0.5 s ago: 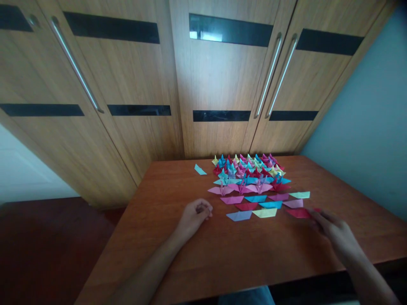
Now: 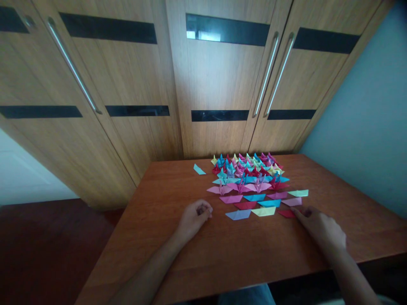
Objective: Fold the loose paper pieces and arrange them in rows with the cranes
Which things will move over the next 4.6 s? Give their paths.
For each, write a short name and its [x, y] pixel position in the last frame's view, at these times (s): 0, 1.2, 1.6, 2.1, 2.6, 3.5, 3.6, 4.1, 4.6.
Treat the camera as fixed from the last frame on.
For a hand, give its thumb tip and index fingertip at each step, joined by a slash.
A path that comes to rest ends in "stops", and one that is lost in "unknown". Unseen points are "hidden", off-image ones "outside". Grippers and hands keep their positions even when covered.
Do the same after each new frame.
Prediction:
light blue folded paper piece: [199, 170] [199, 170] [199, 170] [199, 170] [199, 170] [201, 180] [200, 182] [198, 184] [207, 188]
left hand: [211, 209]/[211, 212] [213, 209]/[212, 213] [204, 201]/[205, 203] [194, 173]/[194, 172] [198, 169]/[195, 169] [200, 176]/[198, 173] [200, 175]/[199, 173] [199, 182]/[196, 181] [205, 190]/[203, 189]
right hand: [294, 210]/[302, 218] [296, 206]/[301, 211] [234, 215]/[236, 225] [210, 231]/[213, 239] [210, 229]/[214, 239] [211, 229]/[215, 238] [211, 229]/[215, 238] [211, 229]/[214, 237] [217, 221]/[216, 229]

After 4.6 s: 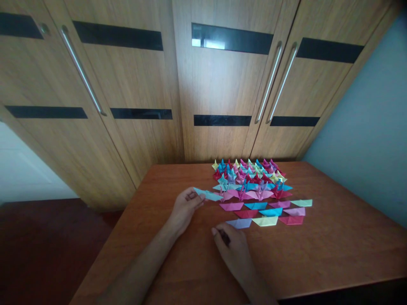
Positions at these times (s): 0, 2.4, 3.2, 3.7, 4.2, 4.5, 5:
light blue folded paper piece: [207, 195] hidden [314, 217] stops
left hand: [205, 196]/[203, 194] [204, 203]/[206, 202] [203, 205]/[206, 202] [198, 208]/[207, 201] [201, 211]/[209, 206] stops

